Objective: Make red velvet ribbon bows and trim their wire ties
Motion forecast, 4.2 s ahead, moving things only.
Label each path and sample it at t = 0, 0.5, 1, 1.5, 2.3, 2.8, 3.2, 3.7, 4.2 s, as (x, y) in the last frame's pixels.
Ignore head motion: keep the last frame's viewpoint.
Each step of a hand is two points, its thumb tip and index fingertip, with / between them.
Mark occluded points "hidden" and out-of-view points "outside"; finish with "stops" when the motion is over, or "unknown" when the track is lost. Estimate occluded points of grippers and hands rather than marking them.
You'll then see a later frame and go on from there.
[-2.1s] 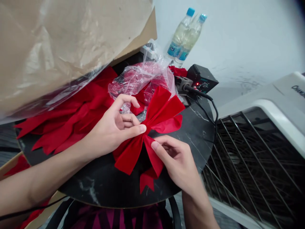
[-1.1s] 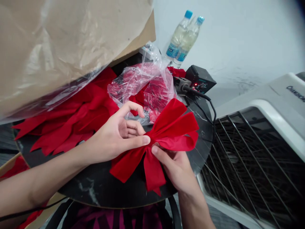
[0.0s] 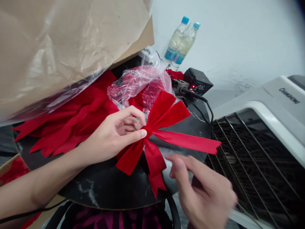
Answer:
red velvet bow: (148, 132) (152, 133) (153, 135) (151, 135) (149, 131) (147, 127) (145, 125) (144, 124) (142, 125)
black soldering iron: (195, 95) (195, 95) (195, 95) (195, 95) (195, 95) (195, 95) (197, 92) (214, 92) (207, 119)
left hand: (148, 133)/(144, 126) (148, 134)/(152, 133) (149, 138)/(155, 135) (151, 136)/(151, 132) (148, 134)/(148, 129) (147, 129)/(146, 123) (145, 127)/(144, 121) (143, 127)/(143, 121) (142, 128)/(142, 122)
right hand: (173, 165)/(169, 164) (154, 137)/(148, 142) (156, 137)/(148, 145) (154, 137)/(147, 141) (151, 134)/(145, 137) (189, 98)/(195, 107) (189, 91)/(196, 88) (205, 91)/(207, 91) (205, 121)/(208, 117)

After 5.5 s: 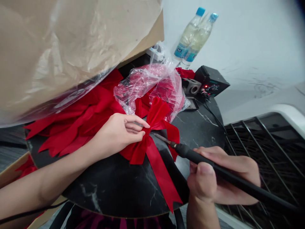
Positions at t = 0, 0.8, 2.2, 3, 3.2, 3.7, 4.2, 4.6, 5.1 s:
black soldering iron: (210, 165) (205, 167) (201, 172) (198, 171) (196, 169) (194, 168) (191, 167) (191, 166) (235, 159)
right hand: (196, 156)/(201, 153) (188, 157)/(196, 153) (197, 161)/(198, 163) (186, 161)/(189, 157) (189, 161)/(190, 157) (188, 161)/(189, 156) (182, 158)/(183, 156) (181, 158)/(182, 155) unknown

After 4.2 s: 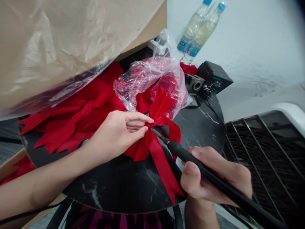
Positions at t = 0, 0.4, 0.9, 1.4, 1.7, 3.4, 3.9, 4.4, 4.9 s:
black soldering iron: (200, 167) (199, 165) (240, 158) (283, 150) (257, 110) (211, 91) stops

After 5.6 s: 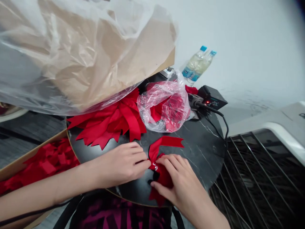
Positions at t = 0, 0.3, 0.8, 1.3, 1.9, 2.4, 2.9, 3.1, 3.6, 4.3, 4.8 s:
short red velvet strip: hidden hidden hidden hidden (165, 106) (177, 104) (170, 109) (171, 111) (167, 112) (168, 115) (167, 119)
left hand: (146, 165)/(152, 168) (156, 177)/(159, 166) (160, 158)/(160, 142) (150, 117)/(151, 114) (155, 114)/(154, 110) (156, 101)/(159, 96) (165, 110)/(168, 106) (164, 113)/(170, 108) (166, 115)/(167, 108) (165, 118)/(167, 112) (163, 120)/(166, 118)
right hand: (155, 181)/(155, 166) (171, 166)/(166, 161) (152, 115)/(154, 110) (159, 114)/(154, 113) (169, 103)/(171, 103) (180, 107)/(181, 103) (173, 113)/(172, 108) (171, 120)/(174, 110) (172, 115)/(173, 110) (168, 118)/(167, 117) (167, 122)/(165, 122)

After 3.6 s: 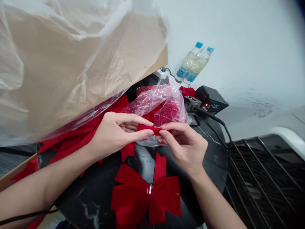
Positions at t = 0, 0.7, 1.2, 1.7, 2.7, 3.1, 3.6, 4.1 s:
red velvet bow: (150, 190) (150, 190) (150, 190) (150, 190) (161, 189) (166, 173) (161, 168) (163, 173)
short red velvet strip: (155, 130) (157, 133) (156, 138) (171, 174) (201, 223) (199, 191) (174, 169) (174, 174)
left hand: (153, 134)/(155, 125) (153, 138)/(155, 130) (151, 140)/(154, 136) (159, 185)/(158, 177) (170, 196)/(171, 209) (173, 173)/(174, 173) (175, 164)/(164, 154) (177, 178)/(167, 171)
right hand: (161, 134)/(162, 128) (158, 136)/(157, 133) (157, 141)/(155, 140) (173, 183)/(170, 181) outside/(192, 225) (209, 197)/(202, 195) (170, 173)/(170, 167) (170, 176)/(179, 169)

